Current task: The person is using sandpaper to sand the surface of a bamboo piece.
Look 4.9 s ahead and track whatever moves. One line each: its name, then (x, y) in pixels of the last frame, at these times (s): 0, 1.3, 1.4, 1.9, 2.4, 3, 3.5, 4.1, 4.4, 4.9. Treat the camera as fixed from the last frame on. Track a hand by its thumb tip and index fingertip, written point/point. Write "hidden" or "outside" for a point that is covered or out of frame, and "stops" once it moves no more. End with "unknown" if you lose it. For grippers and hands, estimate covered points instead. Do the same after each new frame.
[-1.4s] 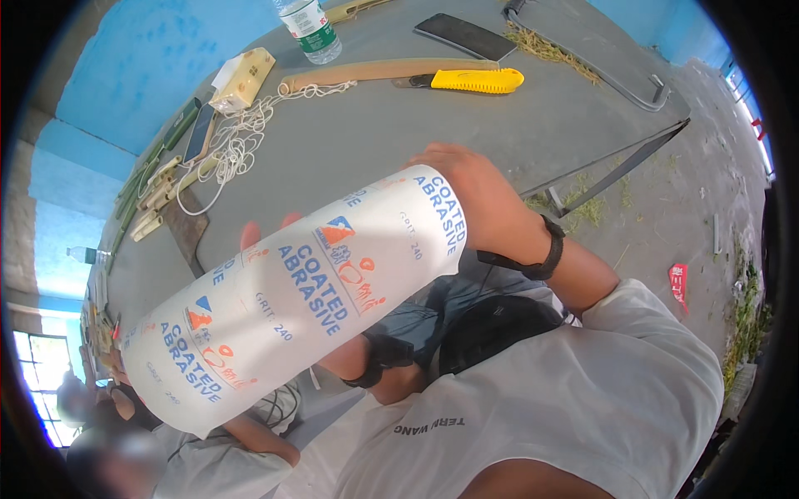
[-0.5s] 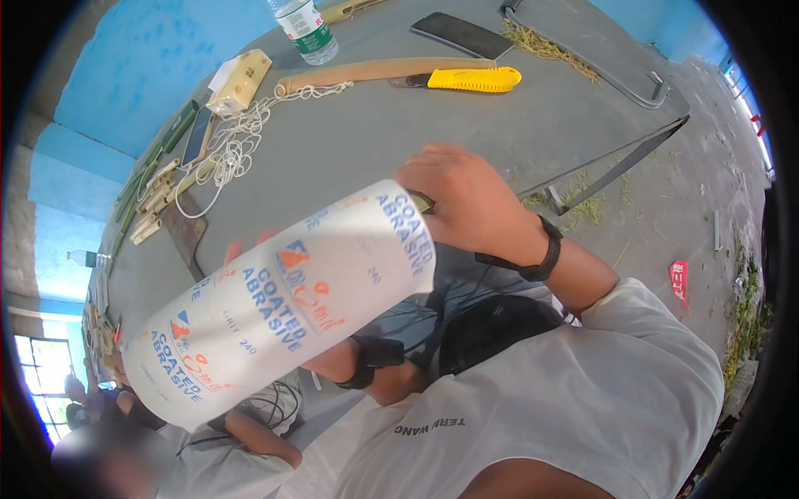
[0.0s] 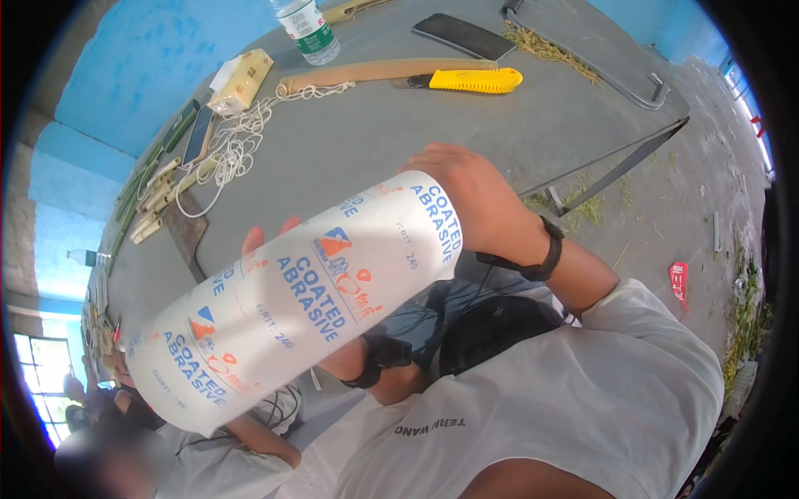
white sandpaper sheet: (297, 297) (275, 312) (298, 308) (278, 307) (275, 306) (292, 297) stops
left hand: (224, 323)/(246, 232) (232, 336)/(219, 259) (240, 343)/(234, 246) (221, 349)/(219, 258) (238, 341)/(216, 260) (226, 321)/(245, 230) (234, 319)/(250, 238) (274, 315)/(262, 243) (279, 317)/(262, 240) (308, 308)/(271, 240)

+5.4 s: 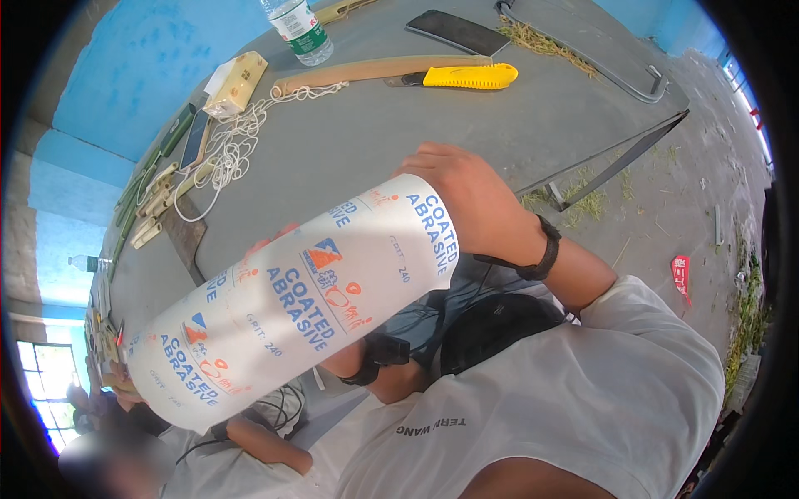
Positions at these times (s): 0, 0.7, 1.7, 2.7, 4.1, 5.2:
white sandpaper sheet: (293, 299) (293, 306) (248, 208) (254, 222) (237, 193) (236, 193)
left hand: (280, 320)/(263, 247) (259, 332)/(242, 262) (247, 331)/(217, 285) (235, 339)/(209, 294) (238, 333)/(206, 300) (253, 324)/(232, 281)
right hand: (402, 231)/(397, 194) (405, 221)/(405, 196) (388, 236)/(413, 203) (387, 244)/(415, 208) (391, 237)/(413, 206) (386, 240)/(411, 200)

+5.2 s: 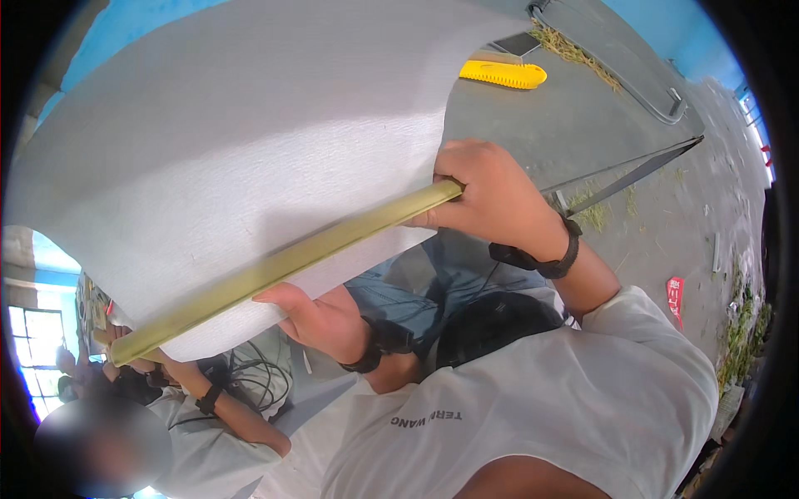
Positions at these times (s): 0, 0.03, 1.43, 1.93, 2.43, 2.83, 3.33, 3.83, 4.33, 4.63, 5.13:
white sandpaper sheet: (250, 162) (250, 163) (234, 198) (230, 182) (225, 182) (246, 175) (246, 162) (249, 173) (256, 187) (254, 155) (259, 178)
long green bamboo piece: (285, 263) (285, 264) (297, 274) (295, 264) (299, 263) (291, 269) stops
left hand: (255, 300)/(235, 254) (254, 301)/(235, 253) (226, 332)/(198, 290) (211, 316)/(203, 276) (211, 322)/(203, 275) (228, 313)/(210, 271) (245, 319)/(210, 287) (237, 312)/(221, 278) (246, 307)/(215, 272) (242, 304)/(220, 265) (292, 297)/(233, 267)

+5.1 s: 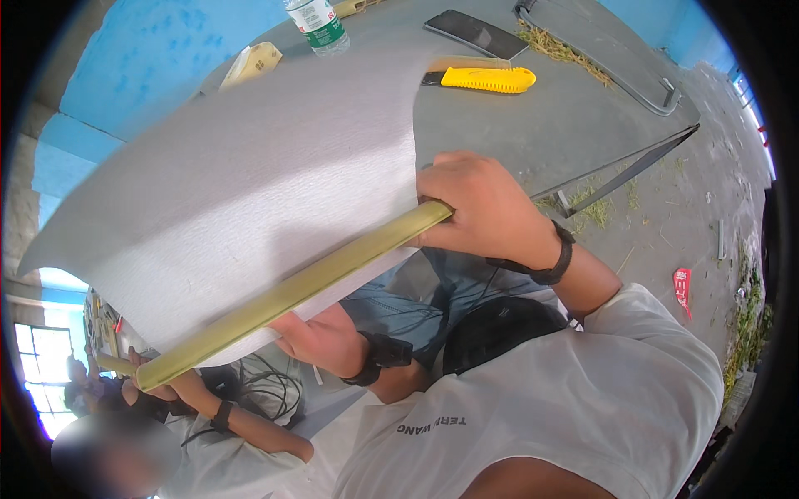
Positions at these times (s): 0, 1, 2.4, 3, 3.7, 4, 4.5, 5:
white sandpaper sheet: (256, 200) (315, 313) (315, 306) stops
left hand: (294, 314)/(236, 286) (245, 329)/(264, 244) (244, 315)/(273, 247) (244, 307)/(275, 246) (248, 309)/(278, 247) (252, 315)/(282, 249) (252, 329)/(275, 252) (261, 325)/(294, 255)
right hand: (409, 238)/(435, 209) (422, 231)/(416, 201) (416, 238)/(414, 203) (417, 237)/(415, 201) (420, 227)/(418, 203) (420, 228)/(418, 204) (417, 238)/(415, 203) (420, 235)/(415, 202)

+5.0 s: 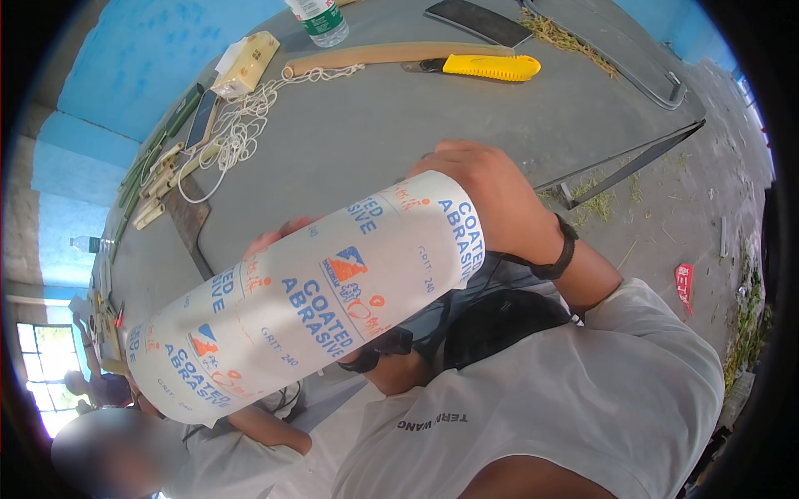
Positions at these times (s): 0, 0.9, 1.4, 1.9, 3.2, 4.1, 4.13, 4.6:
left hand: (257, 320)/(290, 247) (254, 320)/(271, 249) (252, 317)/(271, 244) (247, 295)/(278, 242) (247, 291)/(268, 238) (255, 290)/(268, 231) (254, 291)/(267, 232) (246, 292)/(256, 230)

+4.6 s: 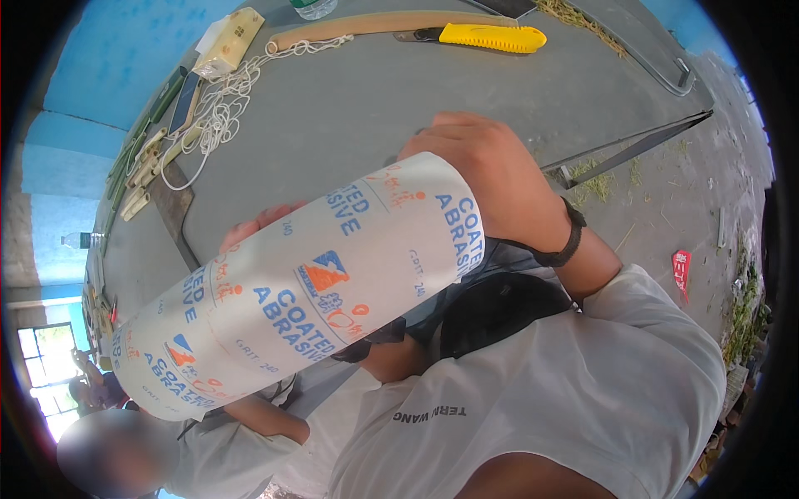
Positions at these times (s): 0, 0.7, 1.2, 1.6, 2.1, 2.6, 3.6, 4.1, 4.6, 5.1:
white sandpaper sheet: (300, 286) (247, 337) (270, 324) (256, 324) (249, 314) (235, 297) (268, 248) (179, 215) (186, 232) (191, 215)
long green bamboo piece: hidden (375, 218) (400, 201) (399, 202) (443, 171) (468, 152) (327, 186) (277, 202) (287, 209) (301, 221)
left hand: (229, 285)/(236, 217) (180, 350)/(166, 273) (180, 345)/(181, 268) (184, 342)/(165, 277) (213, 340)/(189, 273) (220, 325)/(215, 231) (293, 283)/(277, 245) (233, 322)/(226, 262) (233, 318)/(230, 262) (233, 313)/(225, 264)
right hand: (413, 197)/(410, 169) (414, 211)/(418, 180) (406, 213)/(422, 180) (417, 201)/(423, 176) (428, 184)/(434, 168) (441, 167)/(448, 158) (442, 166)/(450, 155) (423, 167)/(435, 157) (423, 174)/(437, 160) (421, 177)/(438, 156)

